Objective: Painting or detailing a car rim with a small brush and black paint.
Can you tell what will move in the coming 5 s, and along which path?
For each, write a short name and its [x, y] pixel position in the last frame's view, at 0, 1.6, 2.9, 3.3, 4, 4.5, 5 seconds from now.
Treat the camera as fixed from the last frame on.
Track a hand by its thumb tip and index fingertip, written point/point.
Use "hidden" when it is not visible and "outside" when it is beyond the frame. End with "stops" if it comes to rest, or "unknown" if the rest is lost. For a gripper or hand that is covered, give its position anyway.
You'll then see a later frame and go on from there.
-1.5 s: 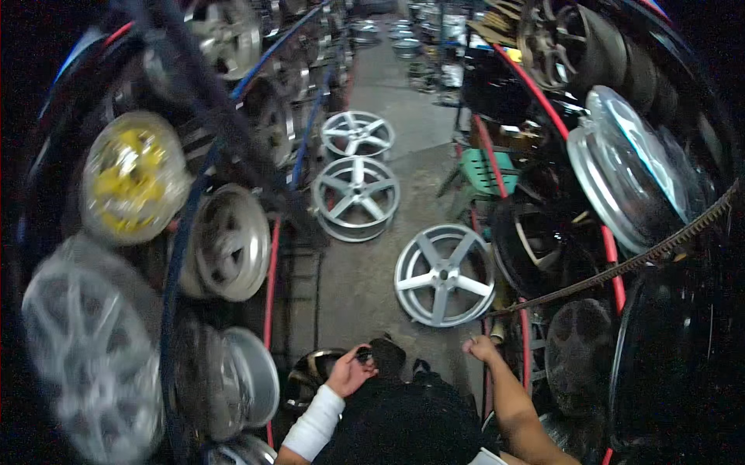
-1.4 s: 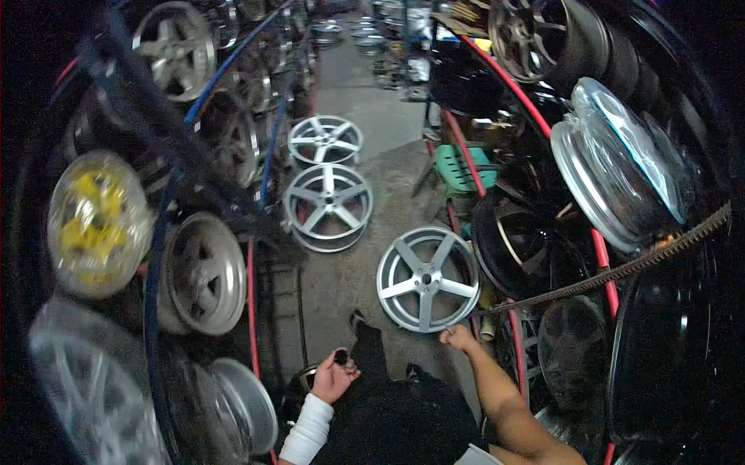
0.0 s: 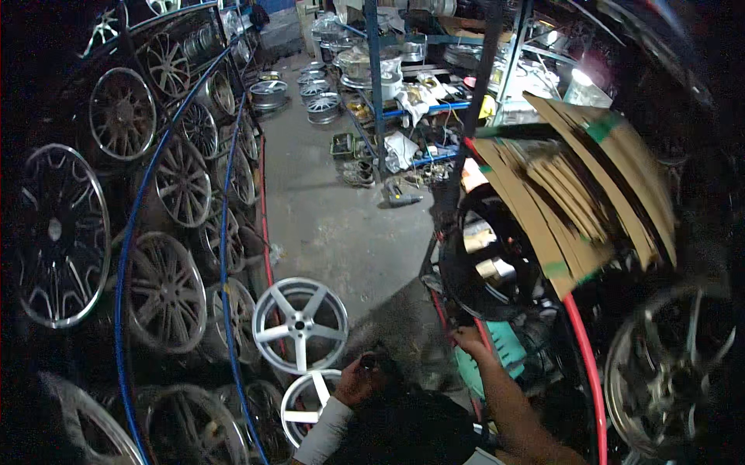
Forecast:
small cup of black paint: [368, 362] [453, 123] [531, 118] [524, 141] [518, 137] stops
left hand: [361, 356]/[373, 354] [454, 120]/[459, 125] [531, 117]/[535, 121] [525, 140]/[527, 142] [518, 136]/[521, 137] stops
right hand: [450, 333]/[451, 336] [468, 185]/[465, 192] [592, 77]/[592, 77] [542, 146]/[533, 147] [539, 153]/[533, 151] [542, 153]/[538, 152] [545, 159]/[541, 157]

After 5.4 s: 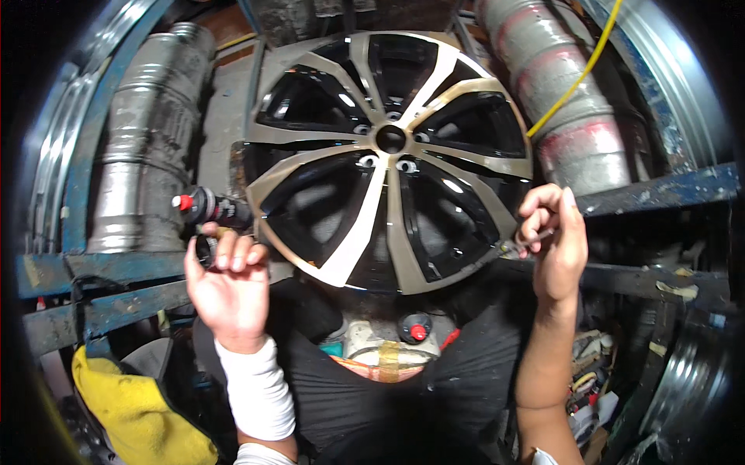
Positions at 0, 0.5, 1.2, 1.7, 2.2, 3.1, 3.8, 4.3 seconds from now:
small cup of black paint: [206, 250] [234, 248] [242, 243] [241, 243] [260, 238] [239, 227] [311, 242] [389, 254]
thin paintbrush: [538, 237] [511, 238] [527, 258] [508, 268] [446, 252] [552, 213] [507, 215] [531, 327]
left hand: [198, 237]/[209, 228] [224, 230]/[243, 229] [229, 227]/[252, 225] [232, 232]/[245, 220] [249, 228]/[270, 214] [228, 223]/[243, 205] [283, 239]/[314, 215] [374, 249]/[402, 224]
right hand: [574, 191]/[527, 208] [575, 188]/[539, 219] [562, 189]/[535, 246] [508, 201]/[512, 261] [465, 207]/[456, 240] [531, 222]/[543, 235] [497, 214]/[496, 234] [526, 349]/[535, 334]

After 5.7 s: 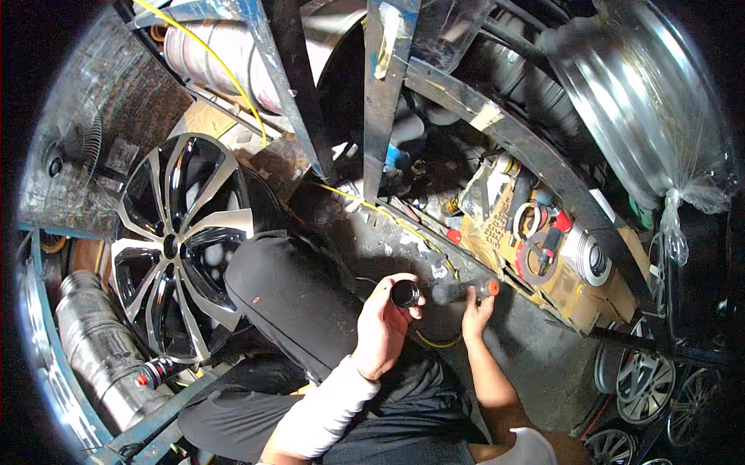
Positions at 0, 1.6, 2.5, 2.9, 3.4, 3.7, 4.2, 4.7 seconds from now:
small cup of black paint: [405, 294] [418, 295] [422, 296] [422, 296] [417, 294] [414, 293] [379, 335] [260, 351]
plastic bottle with orange cap: [468, 291] [460, 307] [451, 315] [448, 316] [448, 313] [439, 297] [426, 215] [431, 202]
left hand: [387, 281]/[412, 279] [399, 292]/[412, 279] [402, 293]/[414, 278] [404, 294]/[415, 279] [399, 294]/[410, 276] [395, 294]/[405, 276] [353, 331]/[372, 306] [244, 350]/[252, 332]
right hand: [470, 288]/[482, 281] [466, 342]/[462, 282] [468, 341]/[462, 287] [468, 341]/[464, 284] [472, 330]/[463, 278] [463, 306]/[451, 268] [417, 217]/[429, 196] [435, 198]/[451, 192]

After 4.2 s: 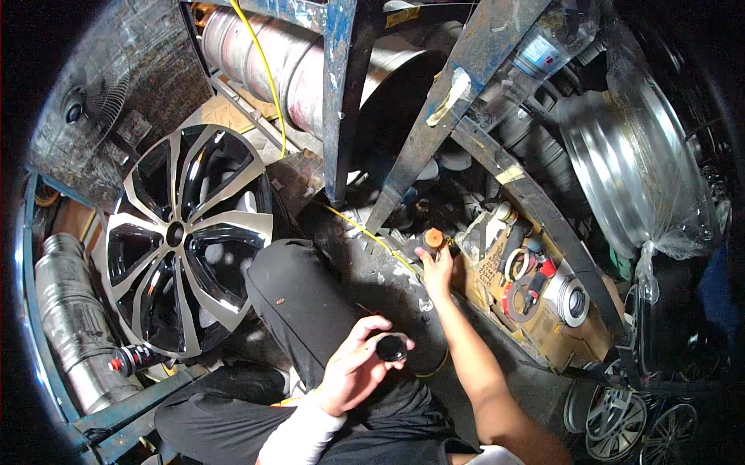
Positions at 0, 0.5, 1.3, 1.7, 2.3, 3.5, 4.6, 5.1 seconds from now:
small cup of black paint: [391, 348] [266, 354] [282, 346] [273, 349] [263, 349] [276, 379] [287, 376] [293, 376]
thin paintbrush: hidden hidden hidden hidden hidden [471, 429] [310, 369] [317, 365]
plastic bottle with orange cap: [432, 249] [430, 237] [411, 259] stops
left hand: [368, 342]/[385, 322] [250, 351]/[260, 334] [263, 350]/[274, 335] [258, 353]/[268, 338] [249, 355]/[258, 337] [260, 379]/[272, 363] [271, 378]/[277, 359] [277, 377]/[284, 358]
right hand: [418, 250]/[431, 233] [432, 235]/[447, 232] [424, 325]/[424, 327] [451, 407]/[447, 406] [460, 422]/[455, 419] [457, 418]/[450, 408] [307, 381]/[295, 365] [308, 376]/[304, 365]

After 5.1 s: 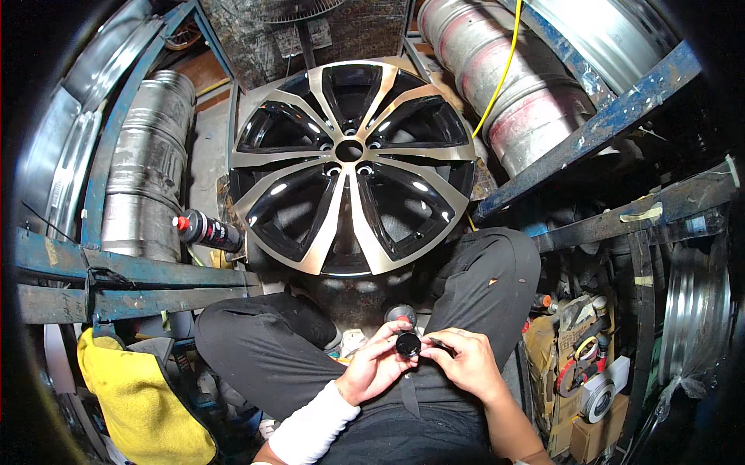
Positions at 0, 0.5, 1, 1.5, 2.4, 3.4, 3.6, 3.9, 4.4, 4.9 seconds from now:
small cup of black paint: [407, 344] [402, 342] [386, 333] [385, 327] [379, 329] [384, 330] [388, 331] [387, 335] [389, 339] [390, 342]
thin paintbrush: [442, 345] [486, 320] [476, 303] hidden hidden hidden [460, 347] [447, 330] [458, 354] [454, 342]
left hand: [391, 338]/[408, 325] [387, 335]/[403, 322] [368, 329]/[386, 315] [367, 325]/[383, 310] [362, 326]/[377, 313] [365, 327]/[381, 314] [369, 331]/[384, 312] [367, 333]/[387, 315] [368, 338]/[385, 318] [369, 342]/[384, 322]
right hand: [427, 351]/[428, 340] [487, 332]/[479, 316] [467, 312]/[464, 296] [519, 340]/[500, 328] [630, 456]/[604, 397] outside [458, 365]/[452, 338] [455, 353]/[447, 328] [446, 357]/[430, 349] [437, 345]/[436, 338]

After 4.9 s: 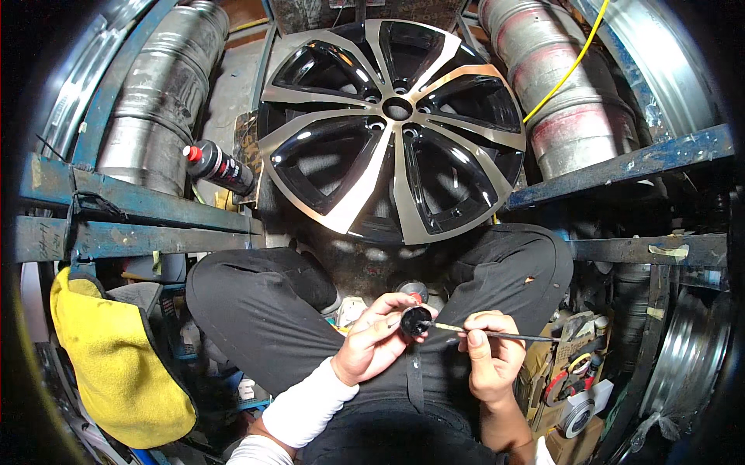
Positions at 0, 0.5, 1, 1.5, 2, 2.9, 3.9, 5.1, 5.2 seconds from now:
thin paintbrush: [489, 334] [480, 352] [478, 355] [477, 355] [476, 353] [472, 358] [473, 365] [472, 365] [483, 355]
left hand: [394, 319]/[412, 299] [394, 322]/[411, 303] [393, 323]/[410, 304] [393, 319]/[411, 301] [394, 320]/[412, 303] [397, 323]/[413, 303] [398, 323]/[414, 304] [403, 331]/[412, 302] [403, 333]/[412, 304]
right hand: [471, 334]/[470, 326] [444, 347]/[447, 336] [444, 350]/[445, 340] [444, 347]/[446, 335] [442, 349]/[444, 337] [448, 352]/[443, 342] [452, 354]/[447, 342] [454, 353]/[449, 343] [461, 345]/[458, 334]

